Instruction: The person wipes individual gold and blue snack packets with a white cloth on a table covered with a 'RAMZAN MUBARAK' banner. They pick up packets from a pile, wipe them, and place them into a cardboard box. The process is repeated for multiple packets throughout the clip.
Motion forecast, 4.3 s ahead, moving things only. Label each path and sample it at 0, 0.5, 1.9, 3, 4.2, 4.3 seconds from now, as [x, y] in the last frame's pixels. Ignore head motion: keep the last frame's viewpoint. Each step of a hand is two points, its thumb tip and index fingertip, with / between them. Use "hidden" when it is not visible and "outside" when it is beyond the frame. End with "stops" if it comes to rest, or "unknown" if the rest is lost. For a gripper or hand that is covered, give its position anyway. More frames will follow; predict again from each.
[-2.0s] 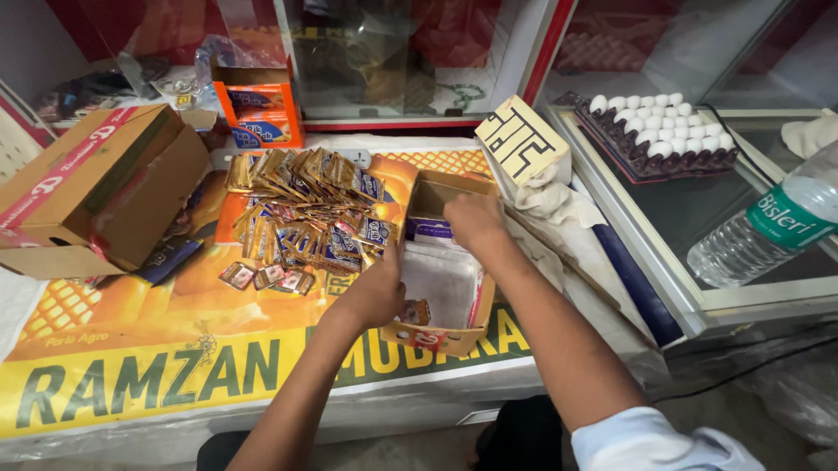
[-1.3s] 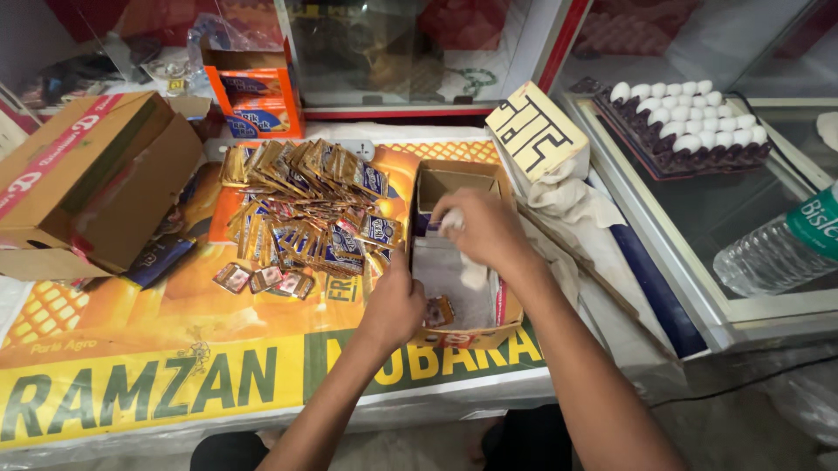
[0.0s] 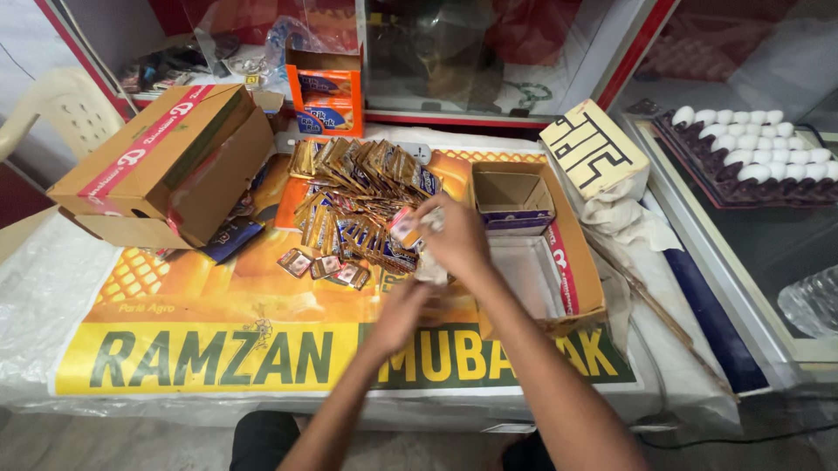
white cloth: [431, 258] [373, 253] [394, 254] hidden [425, 322] [430, 319]
gold and blue snack packet: hidden hidden [356, 261] hidden [400, 320] [404, 321]
small red and brown sachet: [405, 228] [355, 264] hidden [342, 270] stops
left hand: [429, 285]/[441, 284] [284, 237]/[274, 233] [360, 280]/[331, 242] [384, 322]/[386, 300] [409, 317]/[403, 288] [411, 328]/[394, 283]
right hand: [417, 223]/[422, 214] [355, 240]/[354, 227] [372, 262]/[392, 211] [442, 271]/[458, 232] [428, 327]/[424, 306] [431, 319]/[426, 301]

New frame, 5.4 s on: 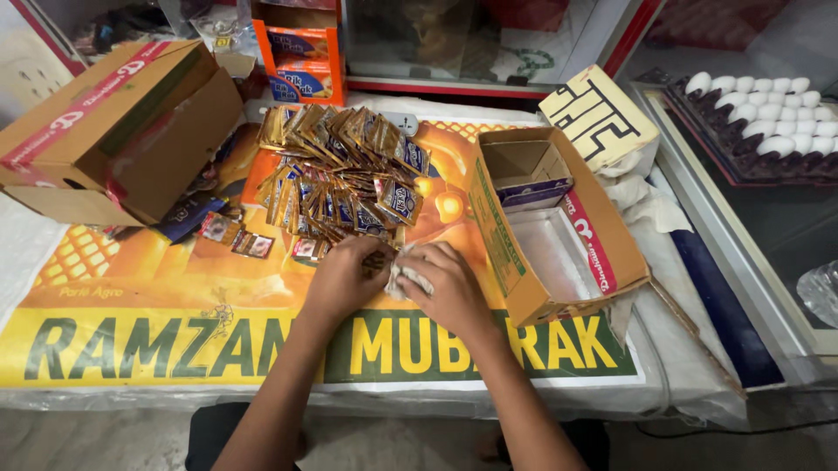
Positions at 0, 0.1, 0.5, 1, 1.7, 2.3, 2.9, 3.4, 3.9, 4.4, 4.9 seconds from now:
white cloth: [409, 277] [414, 274] [407, 282] [400, 288] [424, 265] [378, 299] [406, 277] [394, 281] [401, 246] [421, 276] [414, 267]
gold and blue snack packet: [380, 264] [381, 266] [379, 269] [385, 274] [393, 281] [388, 287] [382, 293] [266, 309] [363, 314] [374, 310] hidden
gold and blue snack packet: [399, 200] [399, 200] [399, 200] [399, 200] [399, 200] [399, 200] [399, 200] [399, 200] [414, 210] [395, 259] [387, 302]
left hand: [388, 268]/[390, 251] [388, 271]/[389, 254] [385, 276]/[389, 258] [385, 271]/[392, 261] [407, 299]/[394, 255] [377, 268]/[385, 250] [381, 272]/[384, 259] [268, 295]/[262, 283] [361, 289]/[361, 278] [367, 285]/[356, 250] [372, 295]/[370, 273]
right hand: [405, 278]/[401, 259] [411, 271]/[409, 253] [408, 280]/[405, 265] [404, 288]/[401, 273] [431, 264]/[432, 252] [386, 300]/[390, 284] [410, 273]/[413, 260] [406, 273]/[406, 263] [407, 225]/[407, 217] [420, 251]/[418, 245] [423, 251]/[416, 245]

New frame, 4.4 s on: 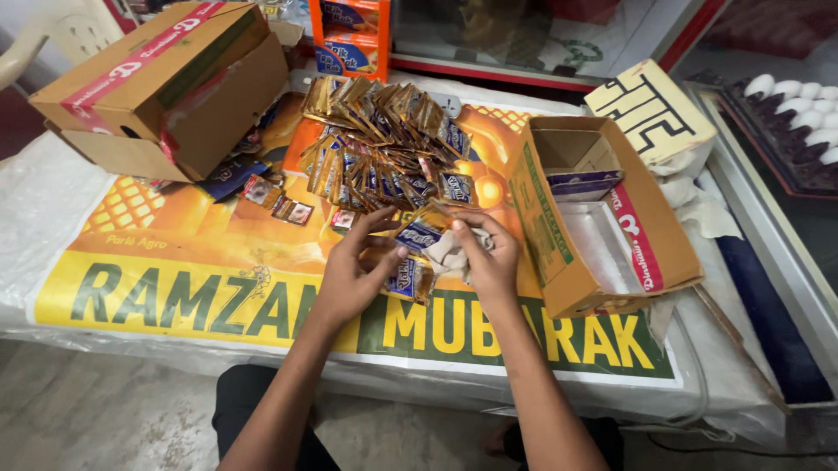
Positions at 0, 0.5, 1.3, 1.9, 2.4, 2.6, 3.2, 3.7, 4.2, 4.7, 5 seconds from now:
white cloth: [454, 251] [449, 242] [421, 283] [460, 270] [447, 298] [444, 297] [450, 231] [467, 249] [474, 303] [475, 276] [460, 325]
gold and blue snack packet: [424, 234] [413, 276] [396, 271] [420, 266] [410, 278] [407, 279] [409, 278] [409, 277] hidden hidden hidden
gold and blue snack packet: [454, 188] [454, 188] [454, 188] [454, 188] [454, 188] [454, 188] [446, 183] [447, 220] [415, 277] [457, 288] [453, 281]
left hand: [402, 254]/[393, 219] [404, 266]/[405, 244] [411, 285]/[403, 229] [417, 281]/[412, 242] [409, 305]/[414, 258] [407, 307]/[414, 253] [404, 303]/[403, 249] [407, 300]/[399, 247] [403, 288]/[398, 256] [456, 303]/[454, 253] [457, 314]/[438, 218]
right hand: [456, 225]/[454, 220] [459, 225]/[453, 219] [420, 270]/[418, 257] [477, 256]/[457, 233] [427, 292]/[435, 260] [426, 292]/[435, 260] [438, 214]/[448, 179] [473, 220]/[470, 223] [469, 272]/[468, 261] [474, 267]/[495, 246] [464, 303]/[457, 293]

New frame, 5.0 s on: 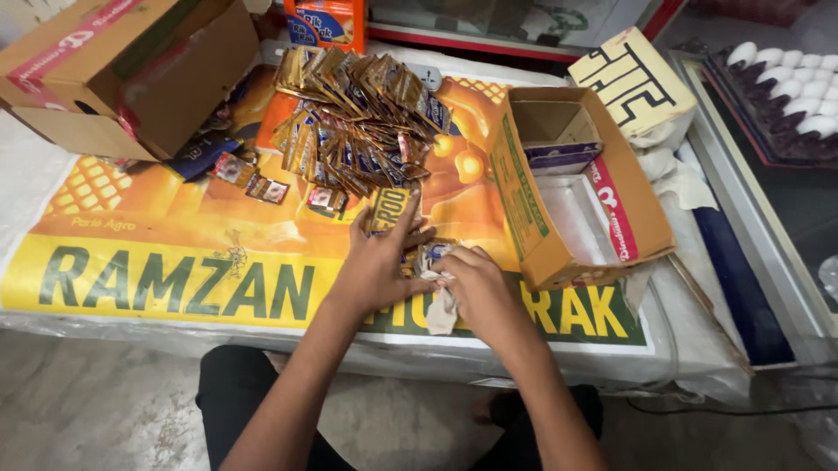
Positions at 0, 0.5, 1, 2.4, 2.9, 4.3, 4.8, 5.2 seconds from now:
white cloth: [441, 302] [486, 246] [453, 262] [471, 272] [429, 281] [440, 207] [479, 285] [437, 265]
gold and blue snack packet: [431, 258] [455, 244] [452, 225] [447, 240] [379, 266] [378, 256] hidden hidden
gold and blue snack packet: hidden hidden hidden hidden hidden [409, 151] [442, 258] [414, 262]
left hand: [439, 291]/[418, 194] [447, 265]/[451, 218] [430, 246]/[440, 215] [389, 294]/[367, 197] [387, 295]/[359, 200] [388, 288]/[370, 227] [438, 283]/[438, 225] [429, 279]/[422, 240]
right hand: [445, 280]/[438, 270] [505, 233]/[513, 223] [459, 245]/[454, 227] [443, 263]/[473, 225] [401, 292]/[390, 235] [439, 177]/[438, 162] [475, 252]/[482, 238] [444, 267]/[451, 242]

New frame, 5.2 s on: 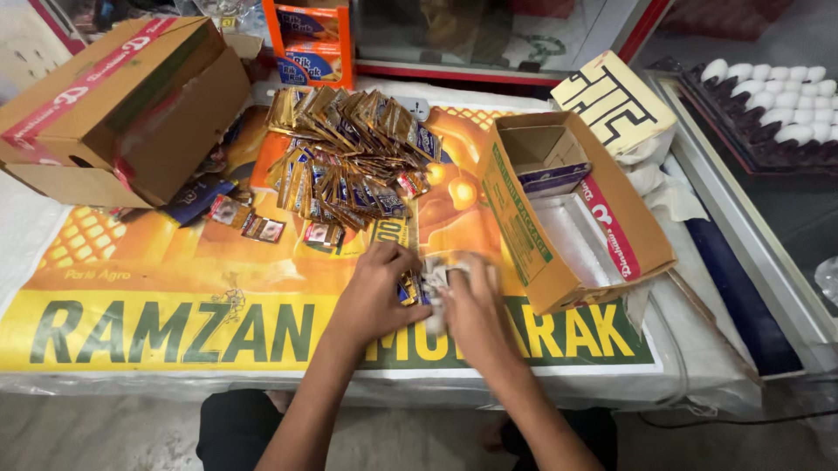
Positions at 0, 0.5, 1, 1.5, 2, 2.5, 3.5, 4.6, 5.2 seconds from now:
white cloth: [436, 289] [436, 296] [465, 265] [484, 272] [487, 261] [435, 253] [443, 226] [463, 262] [439, 250]
gold and blue snack packet: [412, 288] [408, 286] [443, 273] [446, 272] [426, 241] [422, 241] [430, 242] [426, 251] [418, 261]
left hand: [428, 303]/[420, 266] [427, 306]/[422, 270] [429, 301]/[423, 278] [441, 308]/[433, 256] [427, 269]/[418, 266] [419, 272]/[411, 229] [420, 275]/[416, 252] [422, 265]/[416, 245] [412, 268]/[412, 242]
right hand: [443, 291]/[449, 266] [450, 292]/[435, 275] [472, 276]/[467, 256] [490, 268]/[487, 255] [487, 258]/[496, 247] [451, 249]/[446, 228] [449, 233]/[445, 216] [464, 258]/[468, 245] [437, 255]/[439, 237]

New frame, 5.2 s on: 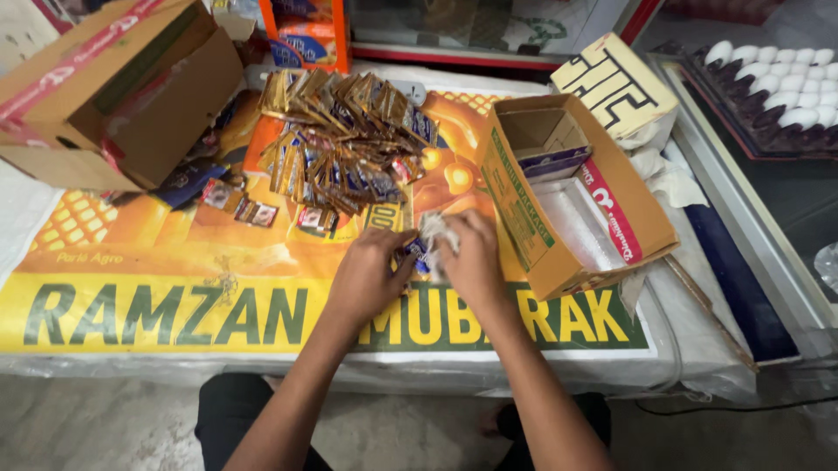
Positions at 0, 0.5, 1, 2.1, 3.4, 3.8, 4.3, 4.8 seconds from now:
white cloth: [437, 241] [445, 277] [409, 267] [426, 214] [432, 255] [450, 241] [448, 249] [433, 259]
gold and blue snack packet: [416, 251] [414, 258] [370, 273] hidden hidden hidden hidden hidden
gold and blue snack packet: hidden hidden hidden [409, 180] [416, 258] [439, 257] [439, 259] [408, 261]
left hand: [410, 258]/[410, 232] [404, 244]/[407, 229] [327, 223]/[348, 185] [426, 258]/[387, 221] [429, 277]/[410, 226] [428, 279]/[409, 226] [428, 277]/[413, 233] [428, 280]/[418, 242]
right hand: [435, 245]/[438, 227] [433, 245]/[442, 217] [391, 244]/[401, 236] [423, 189]/[425, 179] [439, 263]/[428, 238] [451, 254]/[439, 233] [452, 255]/[438, 237] [441, 266]/[433, 243]

